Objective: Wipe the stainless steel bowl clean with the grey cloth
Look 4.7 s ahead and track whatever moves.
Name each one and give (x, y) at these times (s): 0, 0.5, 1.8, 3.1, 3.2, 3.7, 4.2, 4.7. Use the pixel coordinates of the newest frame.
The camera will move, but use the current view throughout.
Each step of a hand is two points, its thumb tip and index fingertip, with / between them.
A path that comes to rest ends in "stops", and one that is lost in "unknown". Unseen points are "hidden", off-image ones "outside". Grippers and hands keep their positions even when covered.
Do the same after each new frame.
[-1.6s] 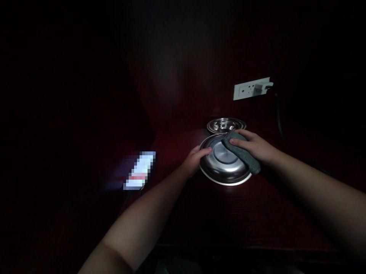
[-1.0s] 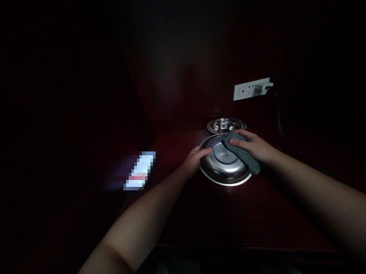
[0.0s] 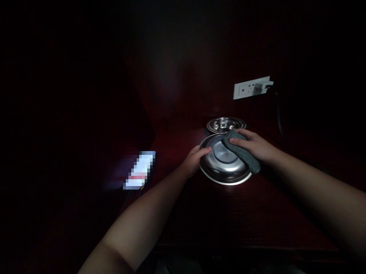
stainless steel bowl: (225, 158) (225, 158) (222, 149) (225, 154) stops
left hand: (213, 149)/(215, 148) (212, 149)/(215, 148) (213, 150)/(210, 139) (213, 149)/(213, 144) stops
right hand: (229, 140)/(228, 137) (229, 140)/(227, 137) (233, 134)/(233, 130) (231, 137)/(230, 134) stops

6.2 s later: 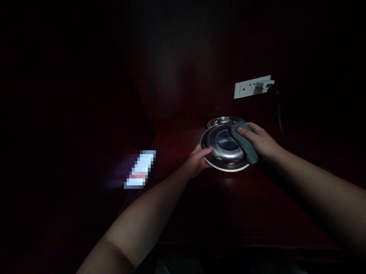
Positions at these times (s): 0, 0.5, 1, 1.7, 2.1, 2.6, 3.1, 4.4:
stainless steel bowl: (226, 148) (225, 148) (225, 149) (224, 153) (225, 154) (225, 156) (226, 157) (226, 160)
grey cloth: (245, 142) (244, 143) (244, 144) (243, 149) (243, 149) (244, 149) (245, 151) (245, 154)
left hand: (213, 149)/(212, 141) (212, 148)/(211, 143) (210, 147)/(211, 142) (206, 144)/(209, 144) (206, 144)/(210, 144) (207, 144)/(211, 145) (207, 145)/(211, 146) (210, 145)/(212, 145)
right hand: (237, 129)/(236, 129) (236, 130)/(235, 130) (236, 130)/(235, 130) (231, 134)/(231, 132) (231, 135)/(230, 134) (231, 136)/(229, 134) (231, 136)/(229, 135) (229, 147)/(227, 137)

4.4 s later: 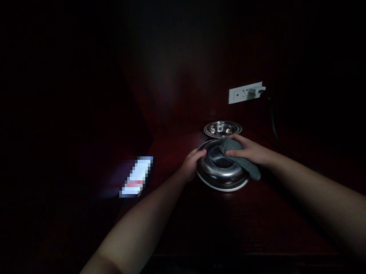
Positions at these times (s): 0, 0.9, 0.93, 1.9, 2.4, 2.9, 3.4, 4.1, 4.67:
stainless steel bowl: (223, 165) (223, 167) (223, 167) (223, 167) (223, 167) (223, 156) (223, 159) stops
grey cloth: (241, 159) (241, 160) (241, 160) (240, 159) (240, 159) (242, 151) (241, 154) stops
right hand: (225, 153)/(224, 142) (225, 153)/(223, 143) (224, 153)/(223, 144) (224, 151)/(222, 143) (224, 151)/(222, 144) (228, 140)/(231, 135) (227, 143)/(227, 137) stops

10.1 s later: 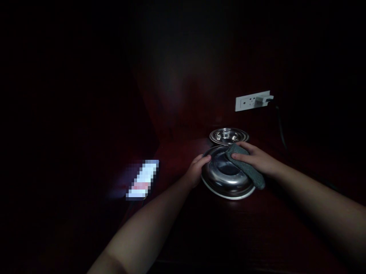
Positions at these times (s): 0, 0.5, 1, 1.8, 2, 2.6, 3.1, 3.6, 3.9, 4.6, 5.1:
stainless steel bowl: (228, 173) (228, 161) (227, 163) (228, 162) (228, 163) (228, 164) (228, 165) (228, 167) (229, 168) (230, 169) (228, 160)
grey cloth: (246, 166) (247, 157) (246, 160) (246, 160) (246, 161) (246, 162) (246, 162) (246, 163) (247, 164) (247, 162) (247, 157)
right hand: (231, 154)/(230, 149) (236, 146)/(239, 140) (234, 148)/(235, 143) (234, 150)/(235, 144) (233, 150)/(234, 143) (233, 151)/(234, 144) (233, 151)/(234, 145) (232, 152)/(233, 146) (233, 152)/(233, 146) (233, 150)/(234, 145) (237, 145)/(238, 141)

